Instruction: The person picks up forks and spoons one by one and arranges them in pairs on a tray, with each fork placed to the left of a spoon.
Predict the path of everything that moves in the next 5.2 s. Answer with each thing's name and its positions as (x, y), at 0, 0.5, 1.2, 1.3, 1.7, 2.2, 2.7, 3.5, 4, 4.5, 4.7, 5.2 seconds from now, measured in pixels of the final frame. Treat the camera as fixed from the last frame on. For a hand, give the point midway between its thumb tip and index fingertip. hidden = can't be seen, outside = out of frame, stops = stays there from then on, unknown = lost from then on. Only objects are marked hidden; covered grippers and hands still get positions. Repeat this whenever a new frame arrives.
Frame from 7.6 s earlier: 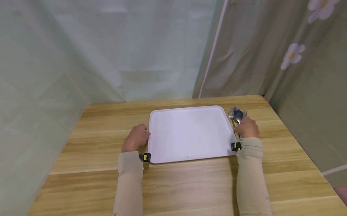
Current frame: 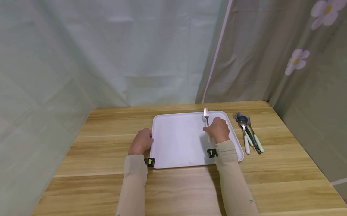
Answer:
cream-handled fork: (208, 125) (204, 125) (201, 126) (200, 126) (200, 125) (201, 126) (197, 126) (193, 126) (190, 127) (187, 128) (186, 128) (183, 128)
right hand: (202, 129) (198, 129) (194, 130) (193, 130) (193, 130) (195, 131) (191, 131) (186, 131) (183, 132) (181, 132) (180, 133) (176, 134)

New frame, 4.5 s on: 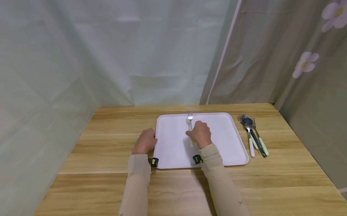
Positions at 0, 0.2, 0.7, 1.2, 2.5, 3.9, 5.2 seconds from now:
cream-handled fork: (191, 128) (190, 128) (187, 129) (183, 129) (175, 132) (169, 133) (166, 134)
right hand: (184, 133) (184, 133) (180, 134) (176, 134) (169, 137) (163, 139) (160, 139)

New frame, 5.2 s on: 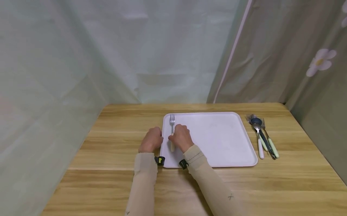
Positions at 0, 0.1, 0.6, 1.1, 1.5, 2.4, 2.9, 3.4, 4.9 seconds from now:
right hand: (166, 138) (166, 138) (163, 139) (163, 140) (163, 140) (162, 140) (167, 137) (173, 136) (189, 128)

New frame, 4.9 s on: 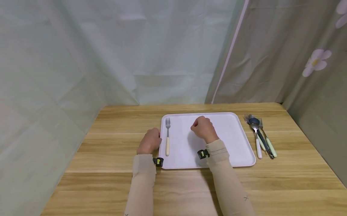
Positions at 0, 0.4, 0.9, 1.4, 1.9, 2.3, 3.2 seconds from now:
right hand: (188, 129) (191, 128) (196, 126) (201, 125) (206, 124) (214, 122) (224, 120)

